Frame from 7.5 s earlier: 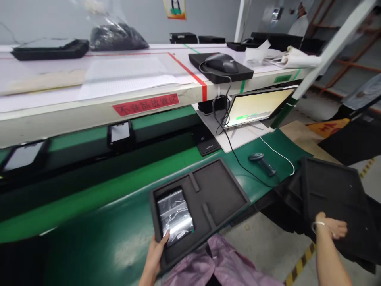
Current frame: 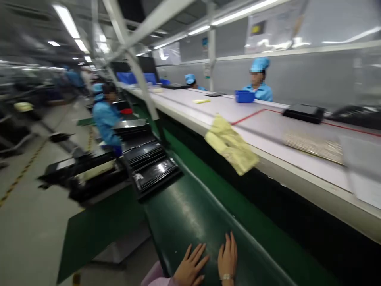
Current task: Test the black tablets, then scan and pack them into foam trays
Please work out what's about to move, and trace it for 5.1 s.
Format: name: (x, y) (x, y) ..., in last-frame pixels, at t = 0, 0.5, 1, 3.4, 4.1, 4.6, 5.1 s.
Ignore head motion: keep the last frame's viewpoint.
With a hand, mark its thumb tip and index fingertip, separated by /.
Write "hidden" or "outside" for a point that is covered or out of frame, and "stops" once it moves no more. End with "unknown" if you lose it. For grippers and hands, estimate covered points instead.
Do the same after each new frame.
tray of stacked wrapped tablets: (150, 167) (150, 167) (146, 167) (200, 220) (192, 198) (195, 201) (195, 201)
bunch of plastic-wrapped tablets: (143, 154) (143, 154) (140, 155) (185, 198) (181, 178) (184, 180) (183, 180)
left hand: (198, 284)/(208, 261) (137, 208)/(139, 203) (147, 196)/(147, 196) (156, 203)/(157, 207) (187, 194)/(180, 184) (189, 194)/(187, 187) (216, 278)/(221, 276)

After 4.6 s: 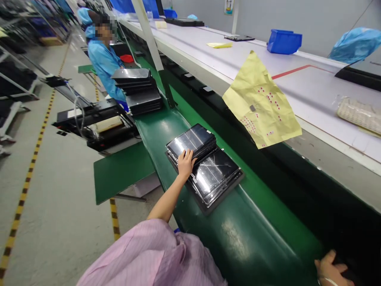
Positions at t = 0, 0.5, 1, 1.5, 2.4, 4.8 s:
black tablet with white logo: hidden (352, 258) (251, 246) (239, 262) (240, 265) hidden
flat black foam pad: hidden hidden (247, 238) (243, 256) (247, 264) hidden
left hand: (196, 158)/(193, 151) (216, 225)/(220, 224) (252, 243)/(245, 230) (240, 255)/(238, 232) unknown

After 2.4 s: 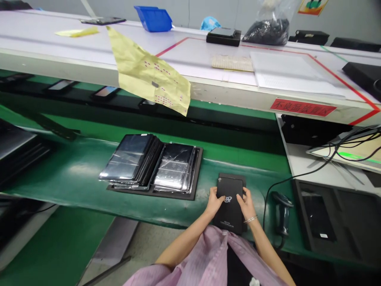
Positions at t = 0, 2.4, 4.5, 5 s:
tray of stacked wrapped tablets: (155, 167) hidden (13, 268) outside
bunch of plastic-wrapped tablets: (130, 158) hidden outside outside

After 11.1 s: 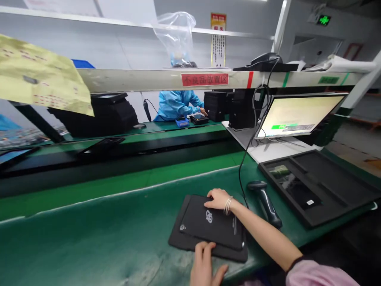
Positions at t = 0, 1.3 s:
black tablet with white logo: (213, 222) (206, 226)
left hand: (216, 263)/(213, 247) (171, 244)/(177, 238)
right hand: (206, 205)/(210, 202) (194, 251)/(198, 254)

